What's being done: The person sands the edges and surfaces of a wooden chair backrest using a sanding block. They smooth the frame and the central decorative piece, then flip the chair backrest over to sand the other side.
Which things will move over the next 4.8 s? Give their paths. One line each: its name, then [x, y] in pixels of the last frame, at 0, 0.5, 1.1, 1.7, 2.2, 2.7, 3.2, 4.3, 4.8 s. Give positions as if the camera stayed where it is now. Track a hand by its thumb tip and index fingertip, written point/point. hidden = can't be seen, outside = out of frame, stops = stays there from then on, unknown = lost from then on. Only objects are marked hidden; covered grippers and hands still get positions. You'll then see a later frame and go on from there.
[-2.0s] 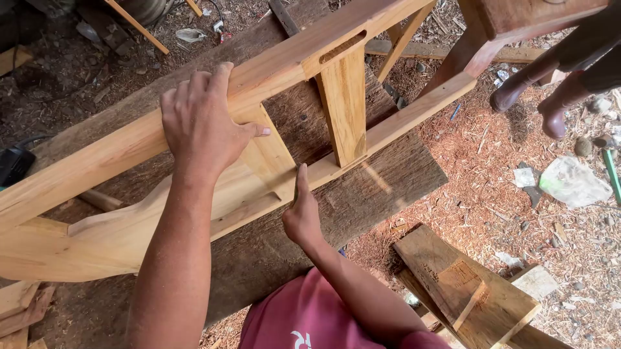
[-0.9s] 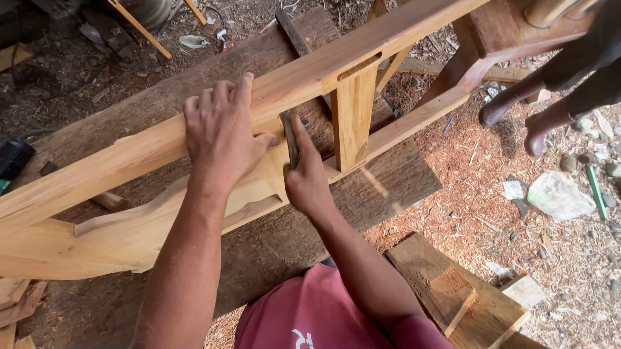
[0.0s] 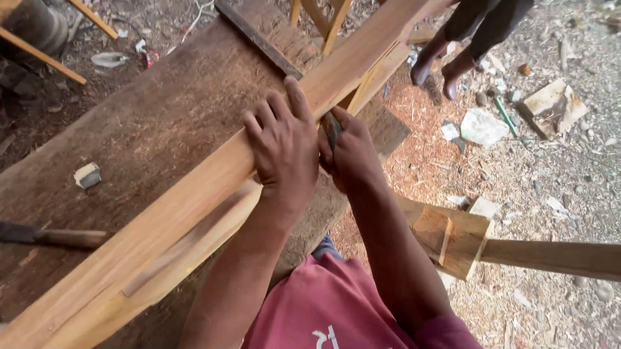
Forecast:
wooden chair backrest frame: [286, 155] [287, 159] [292, 160] [292, 147] [306, 141] [300, 139] [303, 133] [297, 140] [298, 134]
sanding block: [331, 128] [337, 132] [335, 141] [328, 144] [320, 129] [305, 108] [300, 110] [300, 112] [298, 120]
left hand: [295, 106]/[286, 79] [298, 113]/[292, 86] [300, 121]/[294, 93] [295, 109]/[290, 83] [286, 99]/[287, 77] [280, 134]/[266, 64] [260, 102]/[263, 62] [286, 135]/[270, 67] [285, 136]/[271, 66]
right hand: [331, 124]/[322, 124] [336, 147]/[330, 116] [322, 161]/[307, 113] [327, 169]/[330, 118] [318, 146]/[325, 98] [303, 145]/[313, 88] [288, 155]/[311, 96] [297, 148]/[313, 93] [291, 162]/[312, 104]

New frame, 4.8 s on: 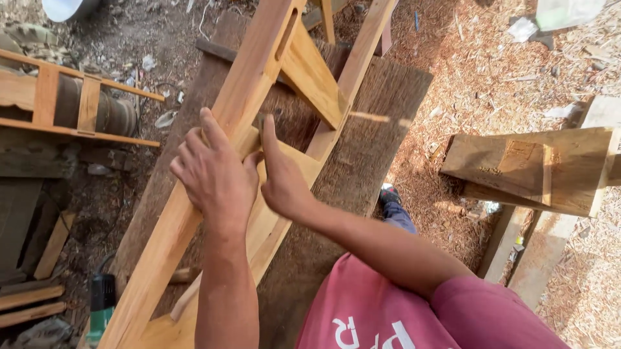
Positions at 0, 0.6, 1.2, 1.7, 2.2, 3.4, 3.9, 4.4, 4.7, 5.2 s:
wooden chair backrest frame: [264, 155] [263, 162] [260, 163] [262, 156] [251, 148] [256, 148] [257, 147] [257, 147] [258, 146] [264, 140]
sanding block: [262, 141] [260, 133] [259, 142] [271, 171] [218, 93] [227, 85] [232, 68] [242, 83] [253, 87] [231, 62]
left hand: [257, 160]/[202, 111] [257, 157]/[202, 109] [255, 157]/[202, 110] [263, 155]/[210, 110] [256, 134]/[203, 116] [247, 128]/[198, 110] [254, 123]/[194, 109] [247, 126]/[197, 112] [246, 129]/[192, 110] [259, 126]/[191, 111]
right hand: [274, 181]/[268, 119] [280, 170]/[264, 107] [275, 176]/[258, 106] [295, 206]/[254, 126] [257, 121]/[179, 91] [279, 111]/[198, 80] [286, 96]/[201, 64] [282, 104]/[217, 89] [288, 104]/[232, 90] [277, 90]/[207, 63]

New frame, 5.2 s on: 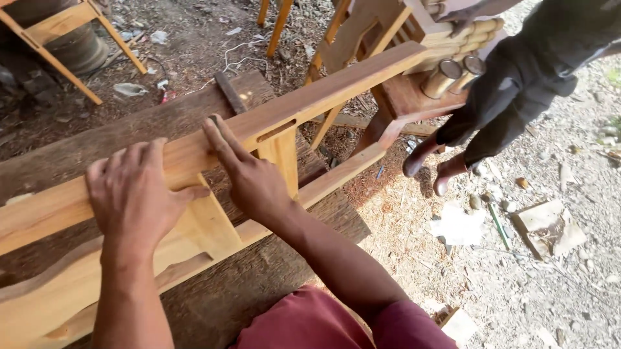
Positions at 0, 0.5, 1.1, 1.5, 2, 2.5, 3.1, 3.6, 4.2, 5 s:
wooden chair backrest frame: [206, 208] [214, 216] [214, 210] [251, 193] [286, 173] [335, 146] [342, 146] [351, 145] [337, 152] [314, 166]
sanding block: [227, 136] [339, 170] [365, 149] [370, 124] [371, 110] [459, 74] [451, 57] [448, 67] [440, 47] [424, 55]
left hand: [210, 194]/[159, 141] [221, 209]/[169, 161] [338, 152]/[320, 119] [333, 139]/[315, 115] [339, 134]/[318, 116] [410, 111]/[366, 85] [421, 92]/[406, 73] [420, 87]/[403, 67] [415, 86]/[401, 62] [405, 75]/[401, 66]
right hand: [248, 178]/[206, 124] [342, 197]/[340, 166] [360, 185]/[363, 133] [367, 157]/[370, 109] [376, 140]/[370, 100] [455, 110]/[469, 65] [450, 91]/[450, 39] [454, 99]/[448, 55] [442, 78]/[442, 46] [426, 96]/[428, 51]

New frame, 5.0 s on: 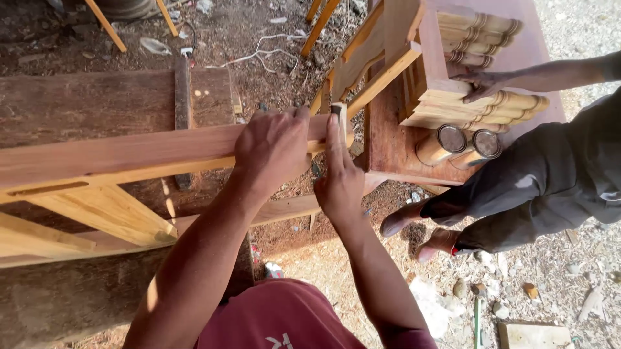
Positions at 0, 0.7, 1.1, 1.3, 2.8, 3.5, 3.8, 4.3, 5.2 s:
wooden chair backrest frame: [39, 228] [37, 221] [26, 222] [28, 216] [18, 216] [30, 222] [8, 227] outside outside
sanding block: [340, 124] [330, 118] [334, 125] [329, 129] [354, 103] [346, 108] [339, 132] [337, 118] [295, 127]
left hand: [299, 141]/[300, 127] [297, 143]/[295, 123] [297, 152]/[295, 123] [281, 152]/[274, 112] [267, 145]/[269, 108] [269, 142]/[269, 110] [269, 143]/[271, 120] [273, 143]/[274, 117] [252, 153]/[247, 125]
right hand: [338, 174]/[335, 122] [333, 165]/[319, 106] [342, 182]/[321, 103] [336, 182]/[319, 114] [344, 153]/[356, 92] [356, 160]/[340, 89] [342, 186]/[330, 119] [336, 168]/[328, 99] [296, 172]/[281, 119]

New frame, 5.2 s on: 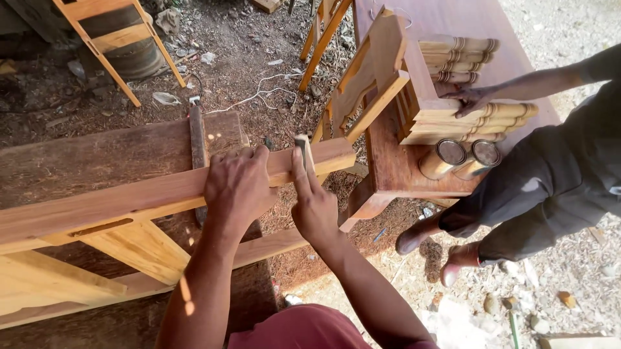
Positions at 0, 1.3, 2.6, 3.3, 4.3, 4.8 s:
wooden chair backrest frame: [58, 267] [98, 261] [63, 267] [81, 258] [48, 260] [13, 304]
sanding block: [306, 157] [323, 201] [337, 161] [353, 138] [355, 159] [288, 190]
left hand: [270, 185]/[263, 161] [278, 216]/[266, 183] [263, 218]/[226, 188] [248, 198]/[226, 169] [252, 201]/[235, 175] [284, 229]/[244, 186]
right hand: [310, 198]/[293, 152] [337, 241]/[316, 187] [339, 201]/[332, 149] [346, 178]/[349, 130] [351, 204]/[346, 155] unknown

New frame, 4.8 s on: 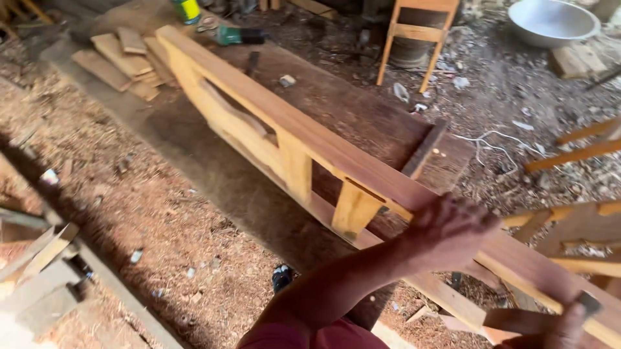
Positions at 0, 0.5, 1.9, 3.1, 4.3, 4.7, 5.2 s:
wooden chair backrest frame: [296, 165] [274, 159] [272, 149] [256, 123] [227, 113] [248, 125] [252, 123]
sanding block: [535, 268] [442, 229] [292, 147] [264, 108] [221, 80] [205, 85] [293, 131]
left hand: [489, 289]/[483, 224] [319, 174]/[318, 132] [233, 75]/[228, 77] [225, 62]/[231, 71] [205, 56]/[205, 66] [209, 55]/[207, 67] [199, 51]/[196, 59]

